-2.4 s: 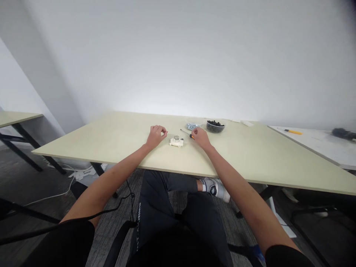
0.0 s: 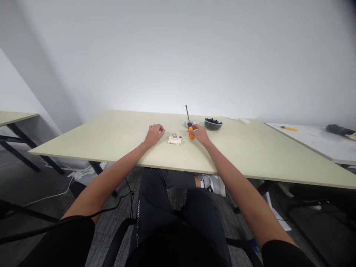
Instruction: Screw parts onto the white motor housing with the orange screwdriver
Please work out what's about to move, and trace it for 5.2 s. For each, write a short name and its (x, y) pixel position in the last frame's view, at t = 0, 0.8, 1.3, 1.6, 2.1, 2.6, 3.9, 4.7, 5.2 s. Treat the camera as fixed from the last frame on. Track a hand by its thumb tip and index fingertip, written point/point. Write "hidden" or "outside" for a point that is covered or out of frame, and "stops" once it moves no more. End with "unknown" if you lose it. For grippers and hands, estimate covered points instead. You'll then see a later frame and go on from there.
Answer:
orange and black screwdriver: (190, 125) (185, 127) (184, 128) (188, 123) (191, 118) (200, 122) (200, 116) (190, 117) (189, 120)
right hand: (188, 131)/(190, 129) (188, 130)/(188, 130) (189, 134)/(188, 130) (189, 129)/(190, 127) (198, 123)/(197, 120) (209, 116)/(205, 121) (194, 122)/(191, 123) (193, 123)/(193, 124) (195, 122)/(195, 123)

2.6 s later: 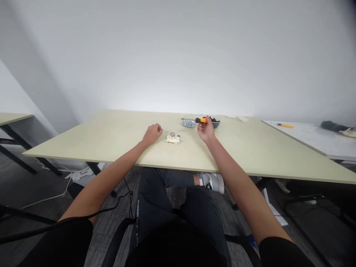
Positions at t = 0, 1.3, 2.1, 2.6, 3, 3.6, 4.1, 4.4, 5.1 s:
orange and black screwdriver: (197, 120) (198, 115) (188, 116) (187, 119) stops
left hand: (162, 130)/(160, 131) (162, 130)/(161, 131) (162, 130)/(161, 131) (162, 130)/(161, 131) (167, 136)/(171, 129) (169, 137)/(174, 133) (169, 137)/(173, 133) (171, 136)/(171, 134) (170, 136)/(170, 135)
right hand: (207, 114)/(203, 120) (192, 120)/(189, 122) (191, 122)/(191, 122) (193, 120)/(193, 121) (195, 119)/(195, 122) stops

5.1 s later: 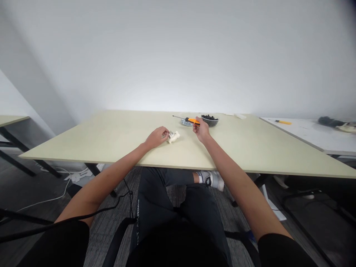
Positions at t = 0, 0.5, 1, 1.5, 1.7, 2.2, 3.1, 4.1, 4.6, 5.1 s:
orange and black screwdriver: (186, 119) (186, 119) (186, 120) (185, 120) (179, 124) (175, 131) stops
white motor housing: (174, 137) (175, 140) (174, 140) (173, 139) (173, 139) (171, 137) (168, 131) stops
left hand: (168, 135)/(169, 134) (168, 136)/(174, 134) (169, 135)/(173, 133) (169, 134)/(172, 133) (169, 135)/(172, 133) (173, 143)/(171, 131) (171, 137)/(168, 126) (172, 138)/(170, 127) (173, 138)/(169, 127) (171, 136)/(167, 130)
right hand: (196, 117)/(196, 121) (195, 117)/(195, 121) (195, 118)/(195, 121) (192, 119)/(191, 121) (184, 125)/(184, 124) (181, 134)/(180, 129) (175, 132)/(174, 132) (178, 131)/(176, 129) (176, 132)/(175, 130) (175, 133)/(174, 131)

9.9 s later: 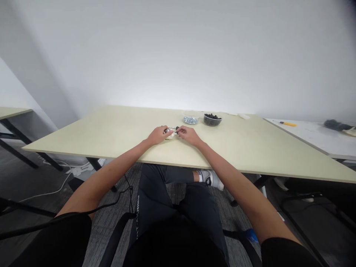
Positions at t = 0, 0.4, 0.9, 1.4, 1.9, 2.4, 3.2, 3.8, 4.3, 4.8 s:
right hand: (180, 134)/(177, 132) (180, 131)/(178, 131) (181, 131)/(178, 132) (180, 132)/(177, 132) (177, 135)/(177, 132) (176, 136)/(176, 133) (176, 135)/(176, 133) (184, 132)/(183, 128) stops

